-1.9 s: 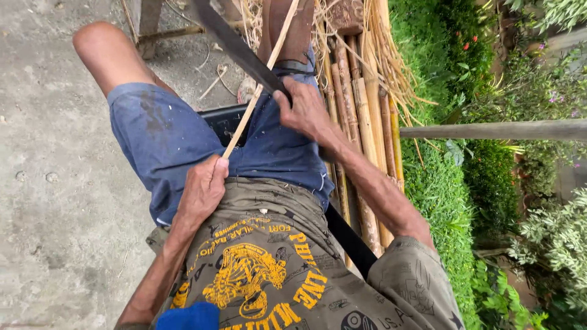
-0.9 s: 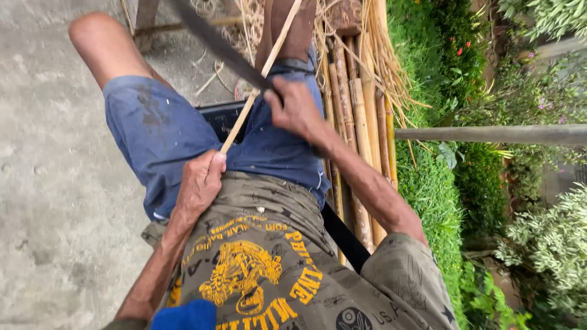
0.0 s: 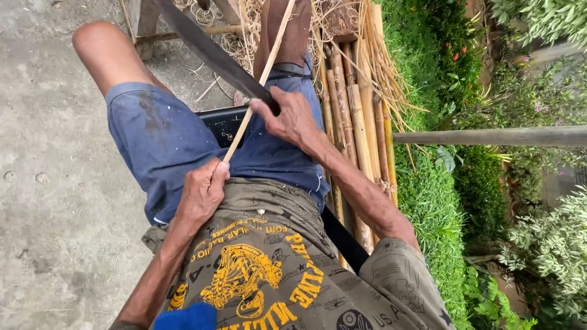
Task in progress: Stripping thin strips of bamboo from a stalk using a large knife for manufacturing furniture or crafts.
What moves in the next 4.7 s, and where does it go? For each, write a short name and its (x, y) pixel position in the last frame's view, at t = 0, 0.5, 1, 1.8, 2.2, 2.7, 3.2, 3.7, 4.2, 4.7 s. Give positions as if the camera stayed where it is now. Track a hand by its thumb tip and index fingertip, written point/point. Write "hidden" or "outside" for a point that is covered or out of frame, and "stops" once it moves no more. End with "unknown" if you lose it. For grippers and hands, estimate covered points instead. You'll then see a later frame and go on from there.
large knife with dark handle: (231, 72) (224, 91) (230, 88) (229, 81) (231, 74) (215, 87) (205, 97) (204, 97) (194, 108) (212, 90)
long thin bamboo strip: (249, 112) (260, 124) (256, 134) (248, 128) (249, 124) (250, 130) (253, 135) (254, 136) (251, 140) (236, 133)
left hand: (221, 163)/(219, 175) (267, 67)/(294, 81) (256, 68)/(271, 73) (230, 56)/(246, 63) (232, 41)/(251, 49) (229, 44)/(246, 52) (241, 43)/(256, 54) (238, 46)/(255, 58) (238, 51)/(252, 60) (214, 50)/(227, 56)
right hand: (254, 105)/(268, 106) (261, 120)/(269, 123) (264, 121)/(265, 136) (269, 120)/(268, 124) (264, 115)/(277, 118) (261, 125)/(267, 125) (263, 130)/(263, 121) (265, 129)/(271, 123) (250, 145)/(268, 131) (249, 131)/(260, 134)

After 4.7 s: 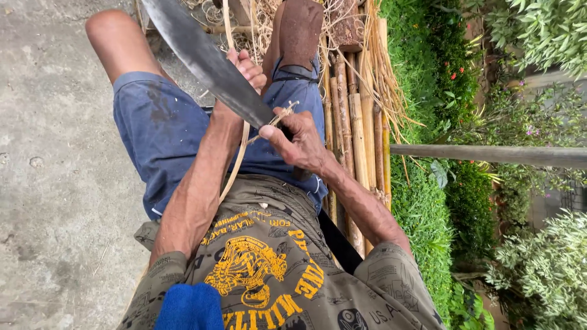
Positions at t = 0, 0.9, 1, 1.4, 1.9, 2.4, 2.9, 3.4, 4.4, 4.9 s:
large knife with dark handle: (231, 90) (280, 52) (288, 49) (311, 44) (325, 38) (294, 35) (317, 22) (281, 43) (258, 69) (271, 54)
long thin bamboo strip: (246, 134) (259, 113) (260, 111) (258, 115) (266, 114) (265, 108) (261, 109) (260, 108) (299, 101) (280, 104)
left hand: (231, 52)/(244, 59) (280, 73)/(289, 80) (272, 104)/(281, 101) (253, 124)/(255, 133) (259, 123)/(264, 135) (258, 115)/(263, 129) (258, 122)/(266, 126) (257, 117)/(264, 114) (285, 122)/(283, 125) (275, 116)/(274, 116)
right hand: (262, 133)/(272, 137) (290, 85)/(297, 93) (293, 77)/(301, 83) (308, 63)/(313, 68) (319, 52)/(325, 66) (293, 56)/(307, 74) (312, 38)/(309, 48) (295, 76)/(297, 71) (299, 113)/(307, 112) (306, 105)/(316, 106)

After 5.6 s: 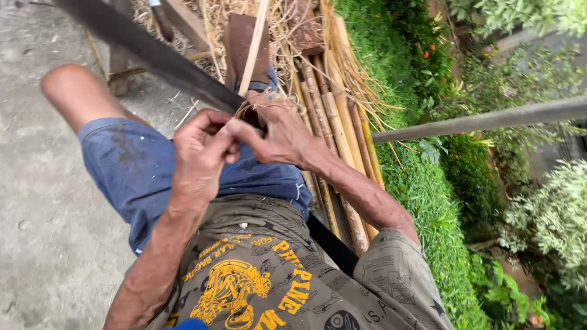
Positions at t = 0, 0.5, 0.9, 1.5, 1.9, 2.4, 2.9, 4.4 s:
large knife with dark handle: (194, 82) (198, 91) (202, 93) (225, 117) (242, 62) (311, 74) (331, 35) (228, 174)
long thin bamboo strip: (243, 95) (242, 118) (219, 139) (200, 147) (221, 133) (233, 132) (235, 121) (207, 118)
left hand: (232, 124)/(232, 125) (233, 72)/(257, 70) (205, 77)/(206, 80) (184, 91)/(187, 90) (227, 69)/(233, 72) (246, 80)/(260, 79) (249, 59)/(256, 61) (241, 43)/(242, 26)
right hand: (236, 121)/(244, 114) (239, 128)/(245, 125) (236, 130)/(250, 140) (257, 162)/(267, 170) (252, 86)/(261, 102) (299, 1)/(296, 25) (333, 18)/(329, 39) (248, 57)/(246, 51)

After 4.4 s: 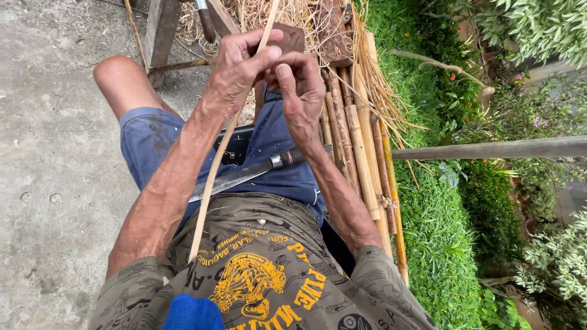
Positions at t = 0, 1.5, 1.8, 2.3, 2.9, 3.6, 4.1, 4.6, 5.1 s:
long thin bamboo strip: (235, 121) (234, 104) (241, 100) (268, 118) (248, 128) (245, 112) (259, 118) (260, 127) (212, 136)
left hand: (278, 53)/(280, 37) outside outside (267, 43)/(278, 44) (227, 43)/(241, 42) (251, 45)/(267, 42) (243, 51)/(259, 45) (246, 62)/(263, 57) (198, 69)/(209, 67)
right hand: (283, 67)/(281, 61) (257, 41)/(252, 44) (281, 40)/(272, 42) (305, 80)/(293, 84) (349, 114)/(335, 119) (263, 78)/(257, 77) (274, 94)/(264, 97) (283, 101)/(276, 105) (329, 175)/(323, 178)

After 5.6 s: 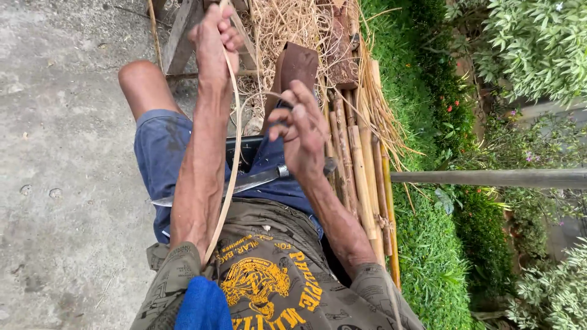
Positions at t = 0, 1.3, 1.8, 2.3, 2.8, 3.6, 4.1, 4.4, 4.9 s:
long thin bamboo strip: (238, 115) (241, 125) (221, 132) (207, 133) (245, 134) (241, 134) (228, 136) (213, 143) (209, 147)
left hand: (219, 10)/(226, 16) (240, 48)/(256, 51) (211, 53)/(227, 51) (192, 42)/(204, 43) (253, 8)/(254, 25) (224, 52)/(242, 54) (203, 56)/(219, 55) (175, 55)/(192, 51) (164, 51)/(180, 48)
right hand: (300, 108)/(297, 81) (263, 122)/(260, 123) (273, 170)/(277, 174) (306, 226)/(288, 194) (260, 136)/(252, 138) (257, 108)/(250, 108) (261, 147)/(257, 152) (264, 208)/(264, 215) (272, 236)/(273, 242)

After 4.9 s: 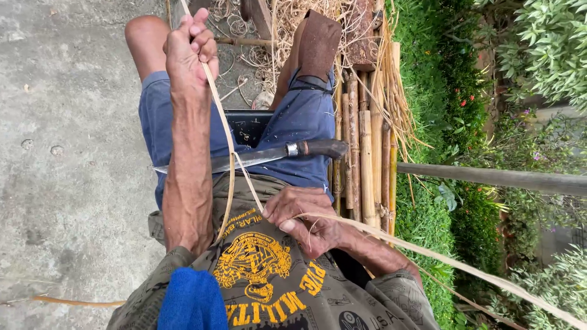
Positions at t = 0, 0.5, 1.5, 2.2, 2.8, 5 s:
long thin bamboo strip: (224, 121) (223, 115) (266, 104) (262, 102) (244, 107) (241, 117)
left hand: (183, 13)/(200, 11) outside (249, 17)/(262, 17) (234, 7)/(253, 5) (190, 10)/(207, 4) (227, 40)/(247, 40)
right hand: (284, 220)/(284, 227) (298, 162)/(306, 105) (281, 39)/(280, 36) (297, 51)/(293, 38) (293, 96)/(281, 90) unknown

